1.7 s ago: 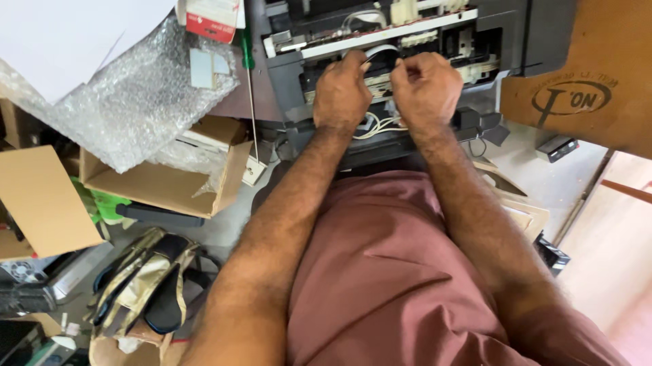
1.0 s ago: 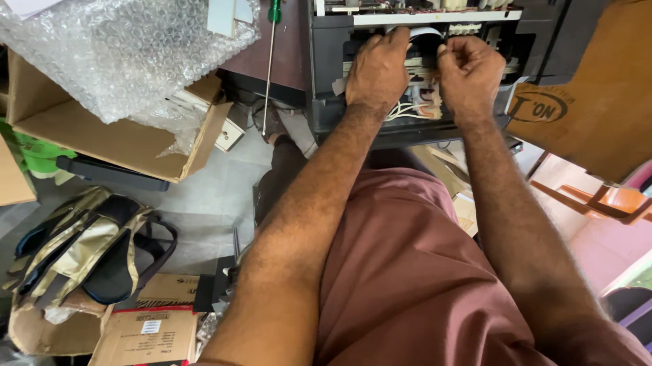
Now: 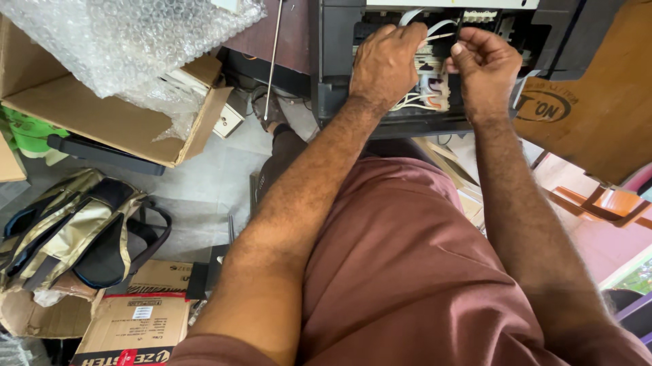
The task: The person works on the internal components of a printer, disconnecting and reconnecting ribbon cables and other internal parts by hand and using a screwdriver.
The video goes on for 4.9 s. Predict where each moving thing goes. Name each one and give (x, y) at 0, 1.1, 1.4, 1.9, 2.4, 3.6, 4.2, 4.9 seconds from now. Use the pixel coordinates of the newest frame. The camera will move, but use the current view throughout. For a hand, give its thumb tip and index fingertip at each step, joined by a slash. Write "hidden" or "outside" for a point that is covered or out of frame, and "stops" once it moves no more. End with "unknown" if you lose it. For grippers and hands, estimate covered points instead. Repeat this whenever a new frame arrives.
left hand: (414, 41)/(420, 36) (404, 51)/(414, 37) (405, 49)/(415, 33) (403, 53)/(414, 37) (407, 51)/(412, 43) (417, 53)/(415, 47) (415, 51)/(414, 47) (415, 47)/(414, 44)
right hand: (456, 44)/(459, 35) (453, 40)/(461, 26) (451, 39)/(459, 24) (450, 40)/(457, 26) (448, 39)/(455, 24) (444, 36)/(452, 21) (449, 30)/(453, 28) (447, 14)/(450, 31)

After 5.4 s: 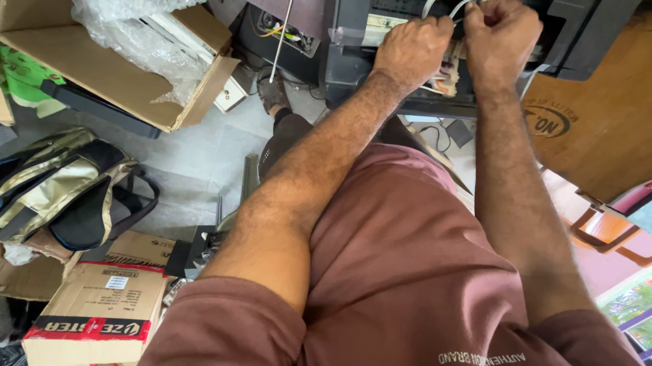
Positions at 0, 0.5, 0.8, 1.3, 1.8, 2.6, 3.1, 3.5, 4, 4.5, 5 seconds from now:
white flat ribbon cable: (458, 7) (458, 7) (458, 7) (458, 7) (458, 7) (458, 7) (458, 7) (458, 7) (458, 7) (458, 7) outside
small metal wire clip: (458, 21) hidden hidden hidden hidden hidden hidden hidden (466, 41) (477, 54) (488, 67)
left hand: (437, 36)/(436, 32) (437, 35)/(437, 29) (437, 36)/(436, 32) (434, 37)/(433, 31) (426, 36)/(426, 33) (428, 37)/(427, 31) (425, 35)/(425, 31) (425, 30)/(426, 26) (449, 46)/(441, 48) (475, 30)/(459, 20) (469, 1)/(457, 3)
right hand: (474, 8)/(483, 23) outside/(483, 11) (476, 3)/(482, 4) outside outside outside/(466, 9) outside/(471, 2) outside (483, 50)/(473, 42) (522, 55)/(503, 60) (490, 74)/(474, 74)

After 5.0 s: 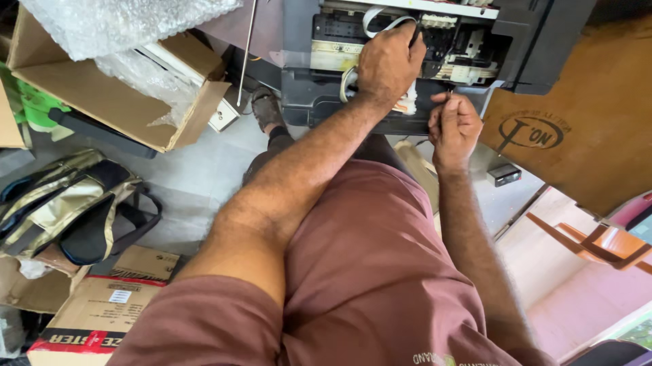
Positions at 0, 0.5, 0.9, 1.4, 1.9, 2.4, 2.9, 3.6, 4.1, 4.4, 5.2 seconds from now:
white flat ribbon cable: (379, 30) (373, 21) (376, 20) (378, 21) (376, 24) (374, 33) (370, 32) (361, 24) (396, 22) (388, 20) hidden
small metal wire clip: (449, 93) (445, 97) (448, 95) (450, 94) (449, 96) (447, 96) (446, 96) (445, 95) (443, 97) (443, 97) (426, 97)
left hand: (422, 34)/(412, 36) (417, 45)/(407, 55) (424, 37)/(401, 54) (412, 37)/(402, 40) (412, 40)/(403, 30) (415, 44)/(402, 33) (420, 46)/(403, 37) (410, 49)/(403, 40) (408, 45)/(399, 40) (399, 43)/(395, 35) (384, 53)/(382, 31)
right hand: (452, 100)/(437, 99) (450, 102)/(433, 102) (451, 104)/(434, 102) (454, 102)/(437, 99) (452, 104)/(437, 102) (449, 104)/(433, 103) (448, 104)/(432, 104) (446, 103)/(431, 101) (444, 105)/(429, 102) (446, 104)/(431, 101) (430, 102)/(418, 99)

